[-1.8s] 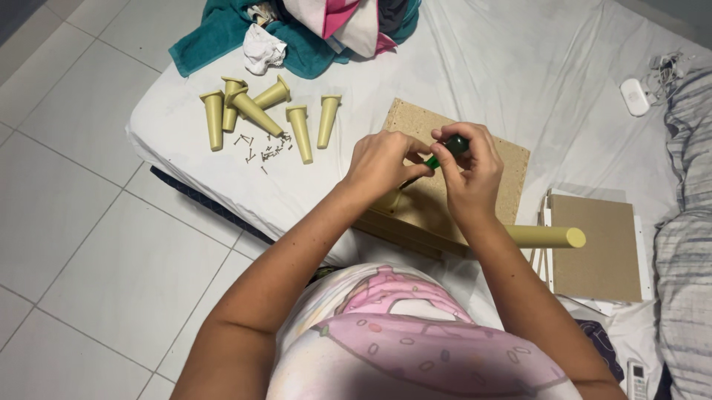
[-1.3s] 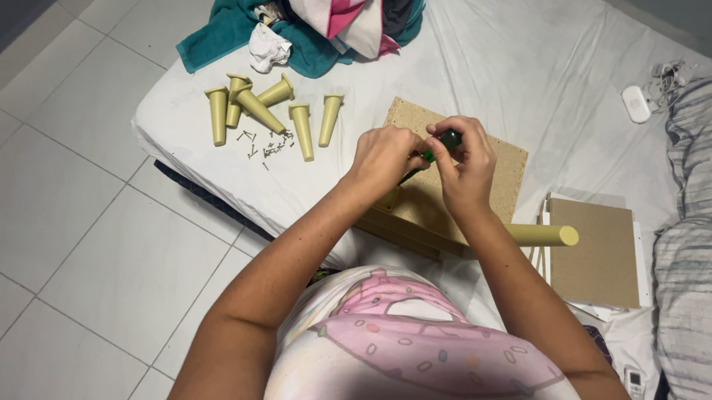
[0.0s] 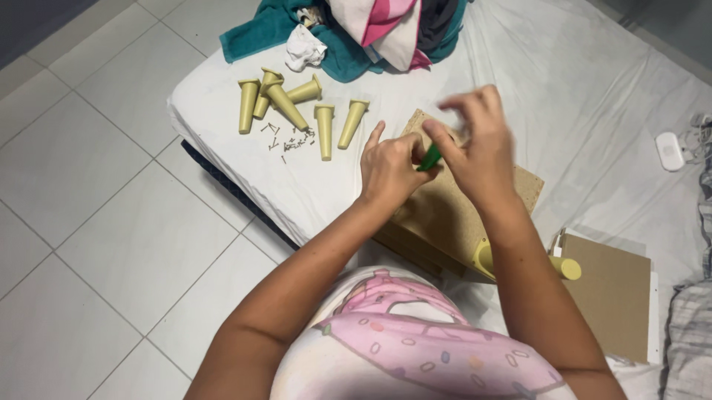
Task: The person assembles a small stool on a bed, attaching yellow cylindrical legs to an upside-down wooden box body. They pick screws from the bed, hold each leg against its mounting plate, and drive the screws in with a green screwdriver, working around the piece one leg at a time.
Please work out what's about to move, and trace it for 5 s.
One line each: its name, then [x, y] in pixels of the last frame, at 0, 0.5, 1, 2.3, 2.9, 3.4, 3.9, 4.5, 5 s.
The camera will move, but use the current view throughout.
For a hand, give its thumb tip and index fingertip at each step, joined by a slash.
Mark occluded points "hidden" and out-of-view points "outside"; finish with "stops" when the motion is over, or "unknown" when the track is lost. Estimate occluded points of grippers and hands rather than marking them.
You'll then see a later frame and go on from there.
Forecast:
green screwdriver: [427, 163] [432, 163] [428, 160] [436, 151] [433, 154] [440, 156] [512, 167] [588, 179] [442, 175]
left hand: [436, 168]/[423, 160] [440, 168]/[433, 143] [444, 172]/[445, 117] [452, 161]/[450, 117] [435, 165]/[436, 120] [423, 177]/[421, 129] [417, 197]/[411, 187] [363, 225]/[369, 220] [279, 137]/[274, 135]
right hand: [422, 128]/[441, 123] [437, 169]/[430, 152] [441, 156]/[441, 136] [449, 147]/[448, 128] [443, 147]/[440, 116] [447, 150]/[459, 117] [552, 167]/[569, 134] [670, 186]/[678, 168] [471, 174]/[487, 153]

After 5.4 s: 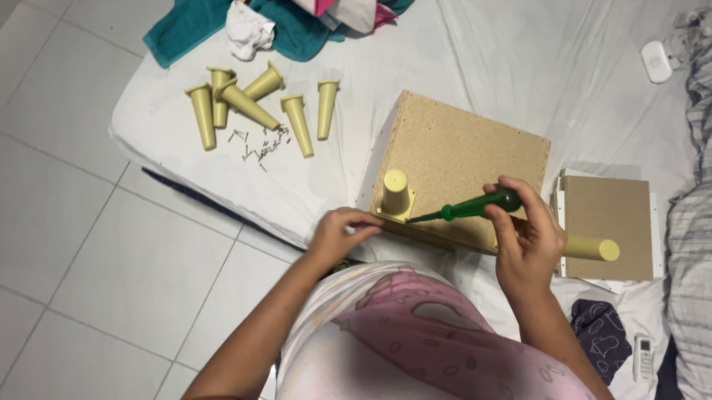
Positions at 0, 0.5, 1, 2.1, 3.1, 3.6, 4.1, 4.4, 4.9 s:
green screwdriver: [464, 209] [459, 209] [436, 219] [448, 219] [453, 210] [450, 228] [448, 213] [455, 200] [437, 208]
small metal screw: [382, 226] [403, 219] hidden hidden hidden hidden hidden hidden hidden
left hand: [376, 231]/[377, 222] [396, 233]/[399, 218] [430, 237]/[422, 194] [448, 218]/[442, 177] [477, 204]/[433, 199] [462, 229]/[444, 184] [451, 221]/[443, 182] [445, 210]/[442, 183] [444, 211]/[431, 199]
right hand: [490, 203]/[502, 176] [478, 201]/[491, 174] [442, 220]/[443, 190] [475, 227]/[461, 218] [454, 234]/[465, 202] [473, 239]/[457, 225] [463, 218]/[448, 194] [444, 227]/[448, 185] [443, 233]/[425, 206]

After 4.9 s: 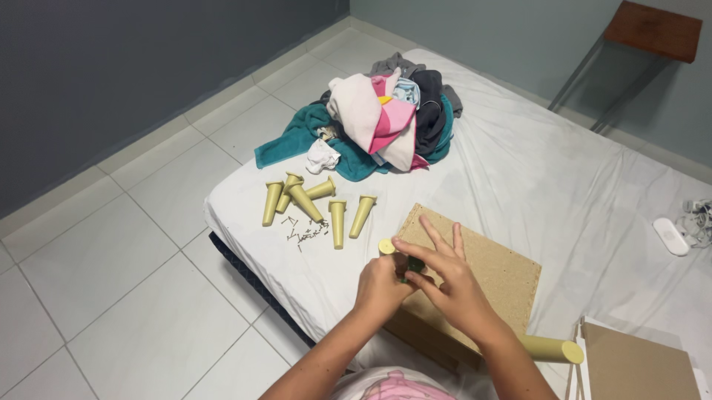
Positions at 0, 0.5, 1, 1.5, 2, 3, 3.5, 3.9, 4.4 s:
green screwdriver: [413, 264] [404, 263] [400, 273] [405, 265] [422, 270] [447, 256] [462, 251] [440, 235] [411, 235]
left hand: [422, 277]/[413, 266] [410, 276]/[397, 267] [411, 282]/[410, 251] [420, 275]/[399, 267] [419, 301]/[410, 268] [383, 294]/[382, 288] [297, 248]/[298, 247] [310, 243]/[307, 234] [396, 282]/[407, 275]
right hand: [411, 277]/[398, 247] [394, 269]/[408, 233] [409, 274]/[407, 252] [414, 280]/[410, 242] [432, 264]/[428, 239] [465, 255]/[476, 229] [476, 252]/[491, 236] [460, 240]/[476, 228] [429, 222]/[441, 207]

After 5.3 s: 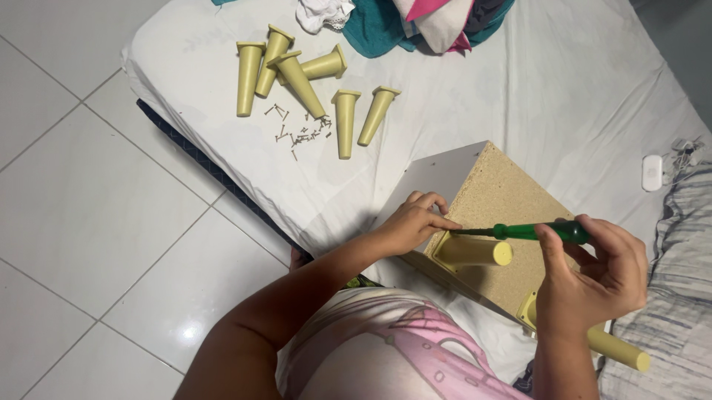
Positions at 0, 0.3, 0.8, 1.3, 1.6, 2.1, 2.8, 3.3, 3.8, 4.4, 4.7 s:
green screwdriver: [517, 231] [516, 230] [510, 231] [514, 215] [516, 200] [520, 201] [515, 209] [514, 209] [532, 208] [524, 198] [524, 205]
left hand: [435, 230]/[459, 229] [431, 228]/[462, 228] [472, 221]/[491, 210] [519, 227]/[521, 190] [523, 204]/[500, 192] [517, 209]/[512, 175] [516, 215]/[513, 181] [515, 209]/[501, 190] [514, 209]/[510, 182] [508, 206]/[500, 187] [522, 217]/[505, 192]
right hand: [544, 221]/[581, 218] [538, 219]/[577, 223] [523, 214]/[568, 233] [526, 226]/[521, 202] [532, 196]/[555, 183] [551, 214]/[542, 190] [537, 221]/[544, 194] [521, 219]/[539, 196] [539, 234]/[550, 203] [528, 216]/[557, 172] [530, 213]/[545, 183]

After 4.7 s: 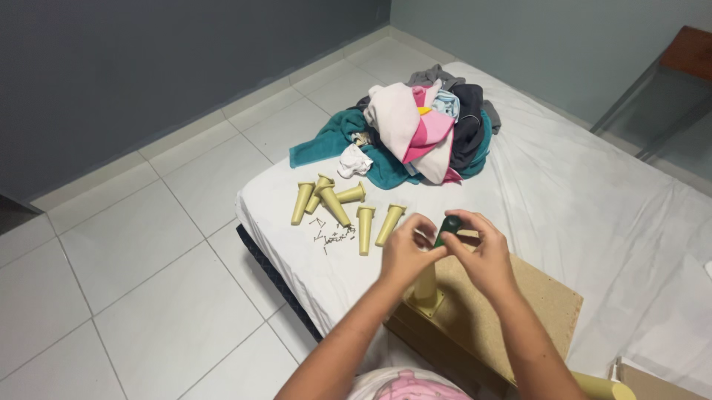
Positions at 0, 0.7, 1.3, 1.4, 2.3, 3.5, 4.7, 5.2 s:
green screwdriver: [444, 236] [449, 245] [441, 238] [443, 238] [489, 251] [410, 254] [409, 257] [405, 252]
left hand: [449, 248]/[432, 231] [421, 278]/[422, 272] [422, 277]/[424, 270] [423, 276]/[424, 272] [349, 238]/[353, 234] [380, 287]/[386, 277] [383, 295]/[392, 277] [394, 284]/[409, 238]
right hand: [443, 236]/[449, 215] [438, 230]/[461, 219] [450, 230]/[447, 206] [454, 230]/[452, 206] [507, 246]/[522, 228] [422, 260]/[437, 240] [400, 252]/[427, 255] [390, 258]/[412, 246]

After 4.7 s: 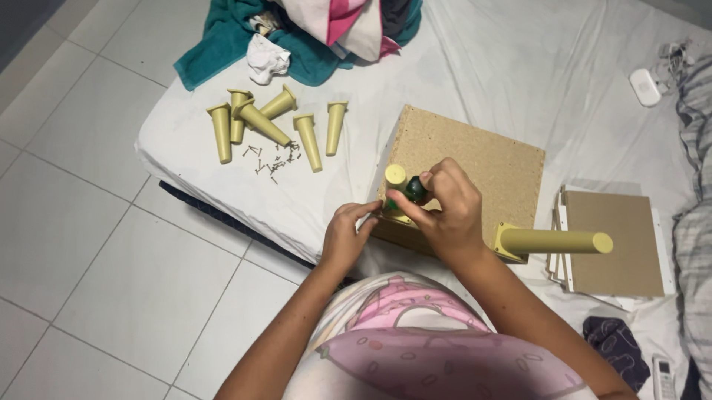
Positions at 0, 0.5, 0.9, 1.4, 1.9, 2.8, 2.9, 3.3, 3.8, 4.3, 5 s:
green screwdriver: [405, 194] [401, 192] [400, 198] [399, 205] [400, 197] [389, 197] [391, 198] [393, 204] [405, 207] [412, 196] [420, 210]
left hand: [375, 222]/[378, 201] [392, 222]/[395, 166] [396, 215]/[409, 184] [420, 227]/[413, 194] [418, 212]/[389, 200] [411, 204]/[391, 181] [394, 219]/[396, 179] [405, 212]/[386, 194] [409, 215]/[404, 192] [411, 224]/[410, 168] [391, 204]/[404, 179]
right hand: [392, 191]/[426, 187] [385, 204]/[407, 184] [403, 209]/[391, 182] [408, 211]/[413, 194] [392, 230]/[403, 207] [379, 207]/[397, 189] [388, 211]/[398, 187] [392, 223]/[389, 190] [420, 212]/[406, 195] [409, 207]/[418, 179] [408, 226]/[434, 172]

